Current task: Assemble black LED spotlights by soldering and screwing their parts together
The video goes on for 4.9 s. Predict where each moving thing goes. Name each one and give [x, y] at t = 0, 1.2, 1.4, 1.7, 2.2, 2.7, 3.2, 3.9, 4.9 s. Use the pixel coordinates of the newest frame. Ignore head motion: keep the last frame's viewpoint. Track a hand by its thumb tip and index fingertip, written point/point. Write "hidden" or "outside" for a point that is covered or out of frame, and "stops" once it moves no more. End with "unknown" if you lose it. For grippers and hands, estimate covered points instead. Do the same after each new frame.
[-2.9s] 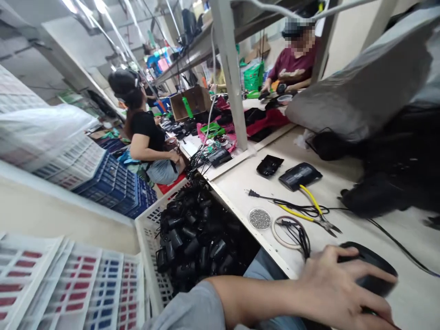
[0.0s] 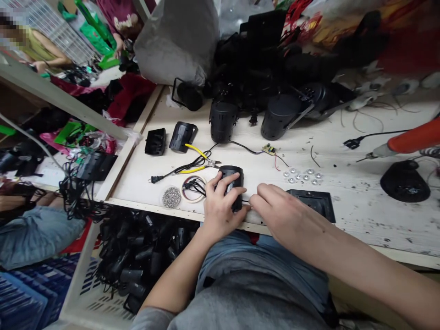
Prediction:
right hand: [266, 206]/[256, 217] [256, 198]/[243, 193] [258, 200]/[242, 193] [250, 200]/[241, 194] [253, 198]/[245, 192] [254, 198]/[245, 190] [258, 199]/[245, 194] [256, 200]/[240, 200] unknown

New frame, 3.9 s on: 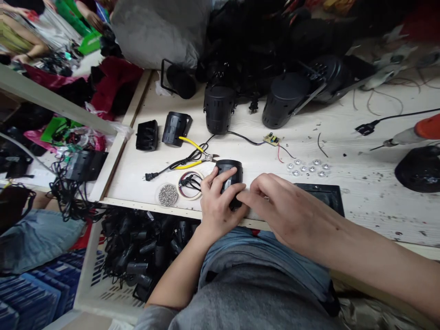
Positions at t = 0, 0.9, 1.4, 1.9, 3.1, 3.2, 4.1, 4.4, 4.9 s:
black spotlight housing cover: [230, 178] [229, 180] [230, 180] [230, 178] [229, 179] [230, 179] [236, 170] [235, 167] [240, 167]
black spotlight body with electronics and cord: [230, 183] [230, 187] [230, 185] [230, 184] [229, 186] [230, 185] [235, 175] [234, 173] [240, 173]
small blue-handled screwdriver: hidden hidden [251, 197] hidden [286, 200] [293, 201] [312, 190] [337, 160] [325, 168]
left hand: [244, 197]/[244, 188] [246, 202]/[245, 189] [244, 200]/[243, 188] [246, 198]/[244, 188] [246, 202]/[240, 181] [246, 201]/[241, 182] [236, 193]/[236, 158] [234, 189]/[220, 160] [240, 196]/[256, 152]

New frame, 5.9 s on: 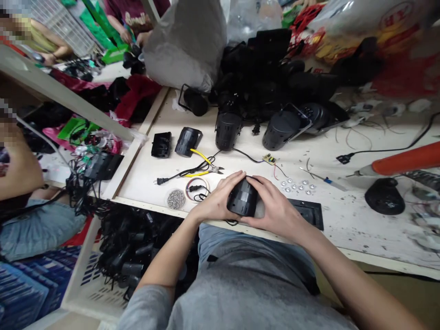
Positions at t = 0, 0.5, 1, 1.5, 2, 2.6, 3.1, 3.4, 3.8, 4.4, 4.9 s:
black spotlight housing cover: [243, 197] [256, 189] [296, 177] [280, 192] [270, 196] [266, 197] [266, 198] [266, 201] [268, 205] [268, 201] [269, 199]
black spotlight body with electronics and cord: [241, 203] [238, 199] [231, 187] [232, 184] stops
small blue-handled screwdriver: [327, 181] [327, 181] [327, 181] [327, 181] [327, 181] [327, 181] [327, 181] [323, 177] [309, 188] [268, 215] hidden
left hand: [243, 219]/[247, 172] [243, 222]/[240, 170] [235, 204]/[232, 167] [283, 204]/[281, 201] [270, 207]/[263, 201] [265, 215]/[261, 198] [272, 217]/[247, 185] [264, 217]/[259, 192] [264, 220]/[265, 196] [265, 219]/[264, 196] [261, 220]/[265, 196]
right hand: [242, 215]/[245, 177] [258, 204]/[263, 170] [328, 172]/[283, 159] [291, 213]/[283, 172] [277, 212]/[271, 193] [271, 206]/[268, 192] [279, 204]/[271, 195] [319, 175]/[316, 172] [310, 190]/[307, 191] [278, 218]/[267, 214] [277, 220]/[268, 221]

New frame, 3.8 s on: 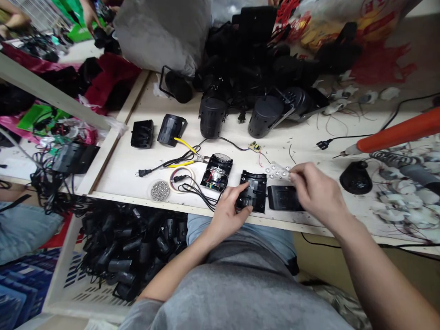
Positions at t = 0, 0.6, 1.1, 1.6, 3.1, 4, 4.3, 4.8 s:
black spotlight housing cover: [252, 192] [253, 188] [253, 186] [253, 184] [255, 188] [253, 187] [253, 188] [252, 182]
small blue-handled screwdriver: [290, 172] [251, 201] hidden hidden [248, 194] [246, 193] [246, 194] [272, 179]
left hand: [249, 206]/[249, 183] [250, 206]/[249, 183] [246, 206]/[249, 184] [250, 204]/[248, 184] [256, 206]/[241, 179] [254, 204]/[244, 181] stops
right hand: [291, 175]/[289, 176] [261, 203]/[251, 200] [260, 205]/[252, 207] [254, 202]/[252, 204] [260, 200]/[248, 192] [264, 202]/[249, 193] [262, 202]/[249, 193] [257, 198]/[249, 198]

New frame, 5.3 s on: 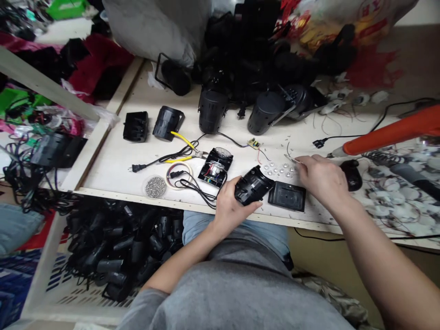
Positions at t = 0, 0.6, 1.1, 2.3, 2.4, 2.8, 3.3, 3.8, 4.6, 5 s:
black spotlight housing cover: [253, 186] [264, 184] [248, 189] [250, 183] [250, 184] [248, 188] [255, 192] [253, 188] [257, 180] [294, 157]
small blue-handled screwdriver: [297, 161] [304, 161] [304, 161] [298, 158] [297, 161] [305, 160] [265, 204] [282, 199] [306, 194] [319, 162]
left hand: [259, 202]/[242, 178] [236, 173]/[253, 181] [244, 179]/[255, 183] [239, 176]/[246, 176] [237, 175]/[246, 177] [236, 174]/[249, 178] [246, 179]/[254, 182] [249, 177]/[254, 179] [253, 170]/[259, 172] [274, 181]/[273, 180]
right hand: [300, 162]/[297, 160] [271, 185]/[273, 164] [264, 188]/[259, 163] [299, 159]/[295, 162] [300, 160]/[297, 165] [307, 163]/[304, 166] [275, 203]/[274, 210] [274, 210]/[265, 221] [287, 187]/[287, 190] [302, 159]/[302, 166]

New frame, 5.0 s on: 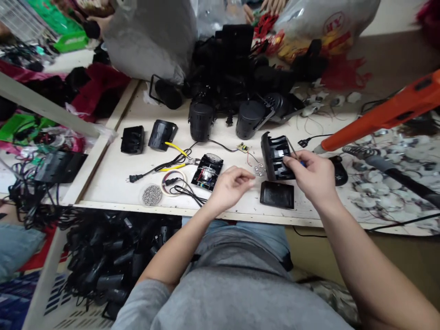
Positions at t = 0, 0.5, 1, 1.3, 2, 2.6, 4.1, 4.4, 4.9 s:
black spotlight housing cover: [277, 157] [284, 172] [277, 172] [278, 172] [282, 174] [254, 172] [241, 165] [245, 166] [259, 170]
small blue-handled screwdriver: [298, 159] [308, 175] [299, 176] [301, 176] [306, 177] [275, 173] [286, 159] stops
left hand: [259, 180]/[259, 179] [259, 198]/[258, 200] [245, 211]/[233, 206] [244, 211]/[233, 207] [285, 250]/[273, 240] [263, 231]/[252, 231] [201, 189]/[198, 198] [235, 198]/[237, 197] [267, 195]/[252, 197]
right hand: [284, 158]/[285, 165] [293, 170]/[292, 175] [286, 172]/[286, 177] [286, 172]/[287, 178] [291, 173]/[292, 178] [262, 168]/[264, 173] [249, 166]/[255, 156] [253, 168]/[256, 157] [256, 201]/[265, 147]

